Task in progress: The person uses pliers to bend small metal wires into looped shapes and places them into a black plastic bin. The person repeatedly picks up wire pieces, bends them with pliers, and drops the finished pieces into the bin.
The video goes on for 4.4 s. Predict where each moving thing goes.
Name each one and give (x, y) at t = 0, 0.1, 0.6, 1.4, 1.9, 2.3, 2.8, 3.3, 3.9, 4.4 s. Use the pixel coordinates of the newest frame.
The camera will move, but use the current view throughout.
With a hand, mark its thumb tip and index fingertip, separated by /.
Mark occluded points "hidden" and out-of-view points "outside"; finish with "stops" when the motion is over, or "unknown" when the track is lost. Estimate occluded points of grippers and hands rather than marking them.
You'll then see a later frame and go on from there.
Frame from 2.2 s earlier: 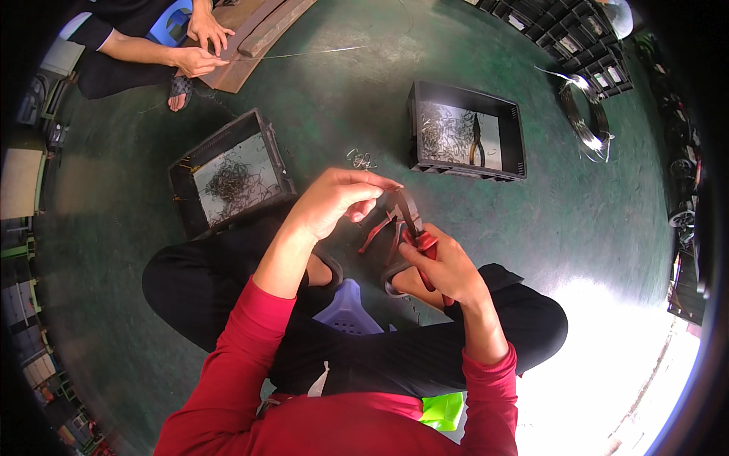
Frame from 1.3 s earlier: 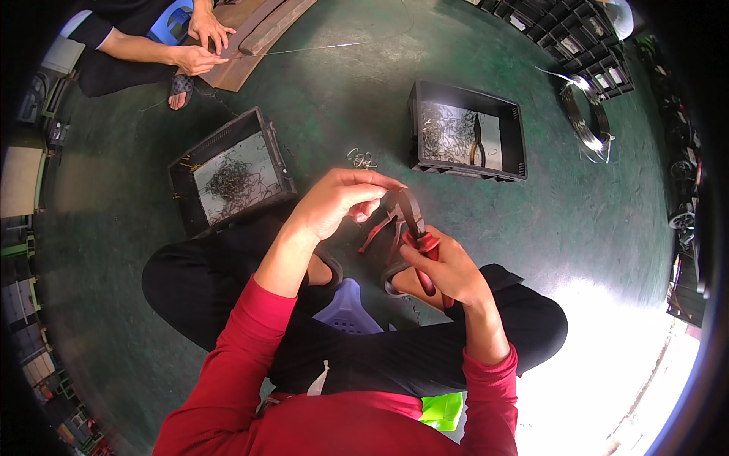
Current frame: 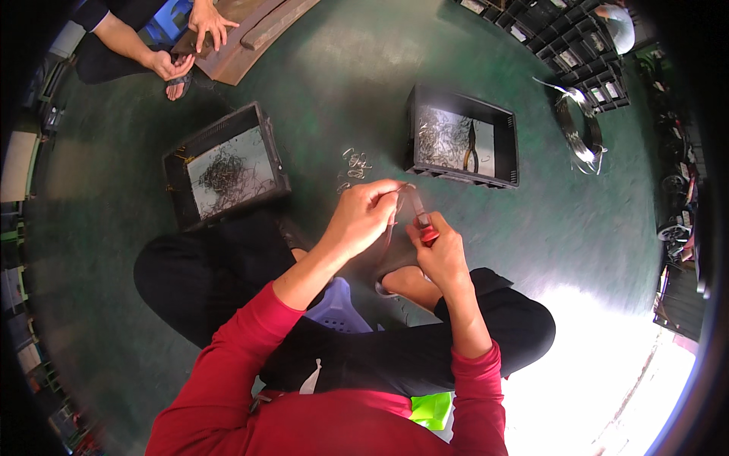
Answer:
red-handled cutting pliers: (427, 230) (429, 225) (434, 232) (433, 231) (438, 231) (440, 231) (438, 228) (508, 251) (509, 248) (493, 244)
small hooked metal wire: hidden hidden hidden hidden hidden hidden hidden hidden (343, 157) (384, 132)
left hand: (398, 195)/(408, 187) (402, 200)/(408, 180) (392, 191)/(400, 152) (393, 195)/(405, 166) (403, 194)/(395, 211) (403, 194)/(394, 213) (406, 197)/(398, 206) (433, 161)/(421, 159) (338, 158)/(336, 155) (379, 137)/(385, 138)
right hand: (410, 228)/(422, 226) (410, 229)/(422, 229) (416, 241)/(422, 235) (415, 234)/(425, 234) (420, 231)/(431, 226) (429, 226)/(443, 220) (425, 225)/(440, 217) (492, 254)/(501, 249) (496, 246)/(507, 239) (482, 247)/(492, 238)

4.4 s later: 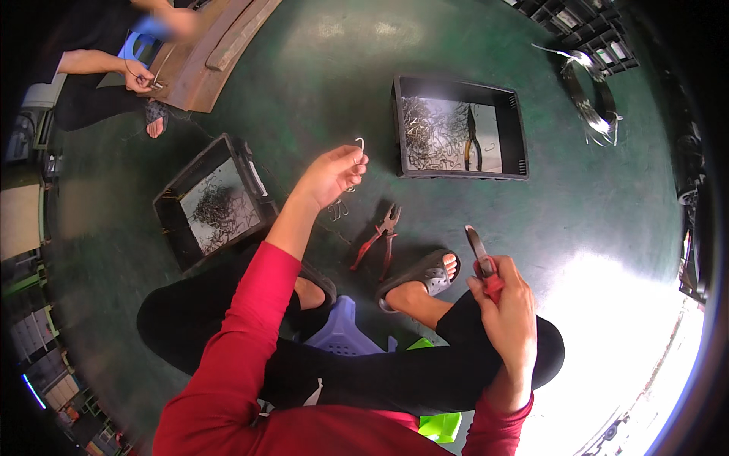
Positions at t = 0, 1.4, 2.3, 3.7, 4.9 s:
red-handled cutting pliers: (490, 276) (438, 298) (441, 295) (419, 293) (407, 286)
small hooked metal wire: (361, 146) (397, 259) (402, 270) (361, 237) (358, 222)
left hand: (356, 153)/(364, 151) (384, 264)/(406, 253) (385, 281)/(406, 266) (334, 231)/(353, 230) (336, 225)/(350, 211)
right hand: (477, 280)/(489, 267) (419, 311)/(424, 299) (416, 301)/(431, 288) (399, 309)/(397, 294) (382, 304)/(384, 292)

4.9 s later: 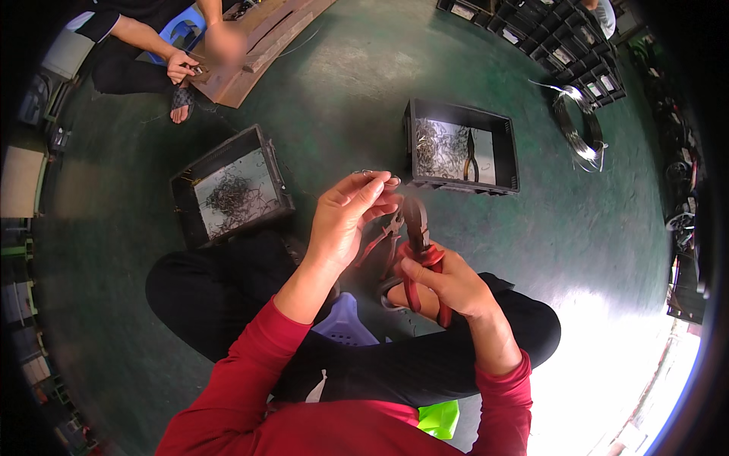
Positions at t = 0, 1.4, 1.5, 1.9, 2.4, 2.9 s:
red-handled cutting pliers: (424, 252) (433, 252) (433, 252) (436, 243) (437, 240) (430, 247)
small hooked metal wire: (393, 184) (403, 203) stops
left hand: (376, 183)/(386, 176) (394, 210)/(397, 225) (395, 211)/(397, 225) (395, 203)/(389, 229) (393, 199)/(379, 232) (393, 197)/(393, 213)
right hand: (403, 264)/(401, 261) (415, 254)/(426, 255) (415, 255)/(425, 256) (418, 247)/(433, 246) (438, 250)/(449, 231) (411, 251)/(422, 252)

